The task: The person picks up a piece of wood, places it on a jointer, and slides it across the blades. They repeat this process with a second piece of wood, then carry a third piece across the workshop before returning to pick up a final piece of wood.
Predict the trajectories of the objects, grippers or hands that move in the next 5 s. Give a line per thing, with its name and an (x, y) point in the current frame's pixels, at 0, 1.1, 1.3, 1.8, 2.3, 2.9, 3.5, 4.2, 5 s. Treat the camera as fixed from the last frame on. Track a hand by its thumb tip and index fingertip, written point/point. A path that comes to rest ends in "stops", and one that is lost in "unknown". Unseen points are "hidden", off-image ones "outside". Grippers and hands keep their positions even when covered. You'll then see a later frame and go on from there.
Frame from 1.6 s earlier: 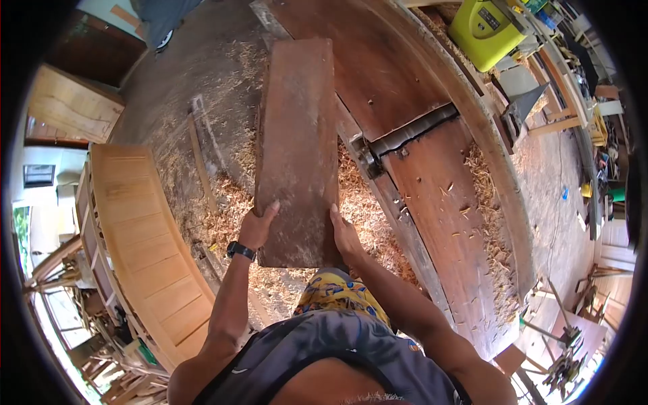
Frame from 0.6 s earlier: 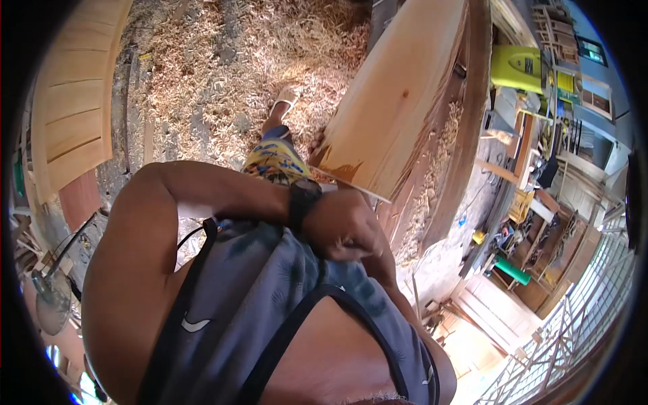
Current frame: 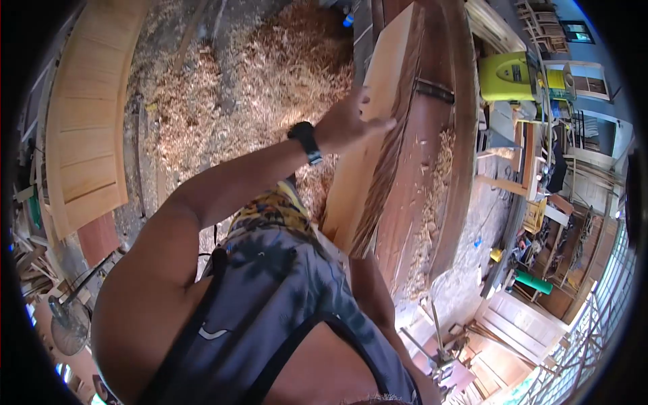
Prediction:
reddish-brown wooden plank: (377, 137) (348, 185) (346, 222) (352, 262) (365, 258) (392, 232) (408, 218) (413, 215) (418, 199)
left hand: (389, 126)/(366, 89) (335, 153)/(337, 147) (336, 206)/(337, 200) (357, 234)/(347, 230) (365, 215)/(351, 211) (397, 184)/(368, 166) (435, 174)/(434, 152) unknown
right hand: (355, 173)/(337, 172) (381, 251)/(370, 258) (373, 285)/(361, 293) (354, 327)/(351, 329) (362, 323)/(350, 323) (386, 298)/(389, 301) (390, 281)/(404, 270) (394, 266)/(409, 254) (397, 254)/(411, 243)

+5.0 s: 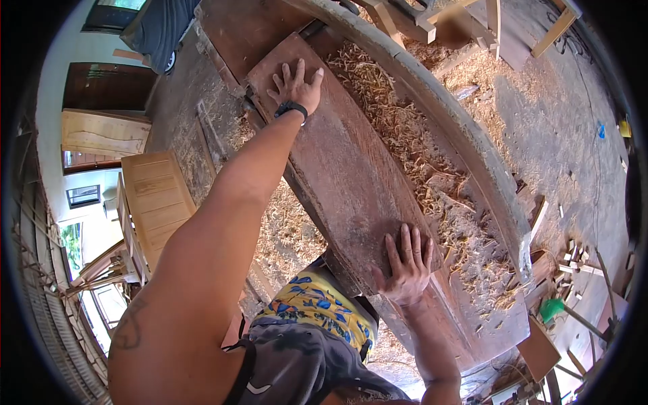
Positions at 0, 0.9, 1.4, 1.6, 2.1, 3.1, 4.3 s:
reddish-brown wooden plank: (346, 167) (346, 148) (342, 139) (339, 136) (327, 127) (308, 105) (282, 67)
right hand: (375, 265)/(391, 236) (370, 251)/(385, 221) (362, 243)/(380, 214) (358, 239)/(377, 208) (347, 229)/(366, 199) (329, 197)/(343, 168) (303, 160)/(322, 133)

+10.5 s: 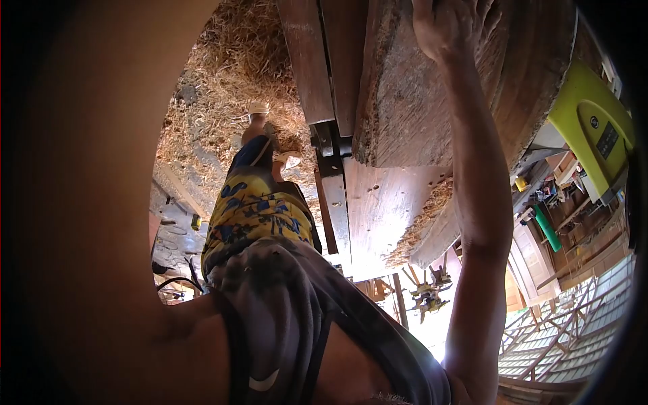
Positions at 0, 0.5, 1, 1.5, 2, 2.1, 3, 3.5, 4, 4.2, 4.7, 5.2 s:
reddish-brown wooden plank: hidden hidden outside outside (183, 74) (161, 109) (169, 221) (246, 253) (300, 296) (304, 281) (306, 266) (329, 266)

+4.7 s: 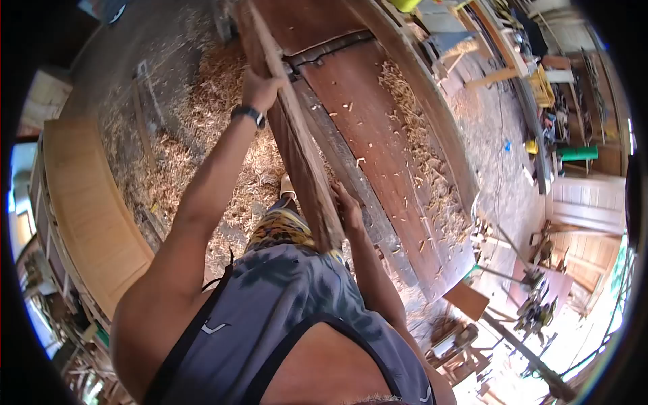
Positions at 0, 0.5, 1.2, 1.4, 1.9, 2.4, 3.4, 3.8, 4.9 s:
reddish-brown wooden plank: (292, 122) (346, 191) (425, 227) (426, 216) (423, 196) (415, 177) (405, 142) (393, 118) (342, 35)
left hand: (285, 80)/(266, 68) (367, 183)/(329, 166) (429, 180)/(403, 166) (439, 190)/(401, 176) (435, 214)/(405, 199) (434, 197)/(402, 182) (423, 166)/(392, 151) (417, 142)/(384, 129) (377, 53)/(344, 49)
right hand: (341, 190)/(330, 186) (416, 253)/(401, 248) (447, 281)/(452, 256) (433, 275)/(447, 250) (432, 260)/(443, 233) (429, 240)/(441, 212) (419, 213)/(431, 183) (413, 193)/(423, 160) (371, 97)/(381, 71)

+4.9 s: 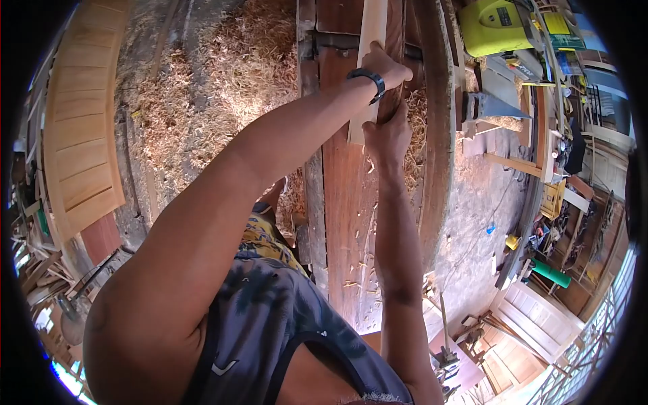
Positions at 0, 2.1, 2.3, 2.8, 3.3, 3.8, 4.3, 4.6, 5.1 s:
reddish-brown wooden plank: (381, 35) outside outside (348, 84) (357, 206) (360, 206) (368, 192) (371, 185) (373, 169)
left hand: (409, 76)/(376, 52) outside outside (362, 56)/(336, 29) (375, 200)/(347, 158) (380, 193)/(352, 145) (388, 179)/(357, 129) (386, 169)/(358, 120) (391, 157)/(362, 108)
right hand: (371, 120)/(401, 98) outside (358, 24)/(386, 18) (321, 216)/(358, 194) (336, 310)/(361, 290) (344, 300)/(369, 279) (347, 288)/(374, 267) (347, 284)/(375, 264) (348, 272)/(379, 253)

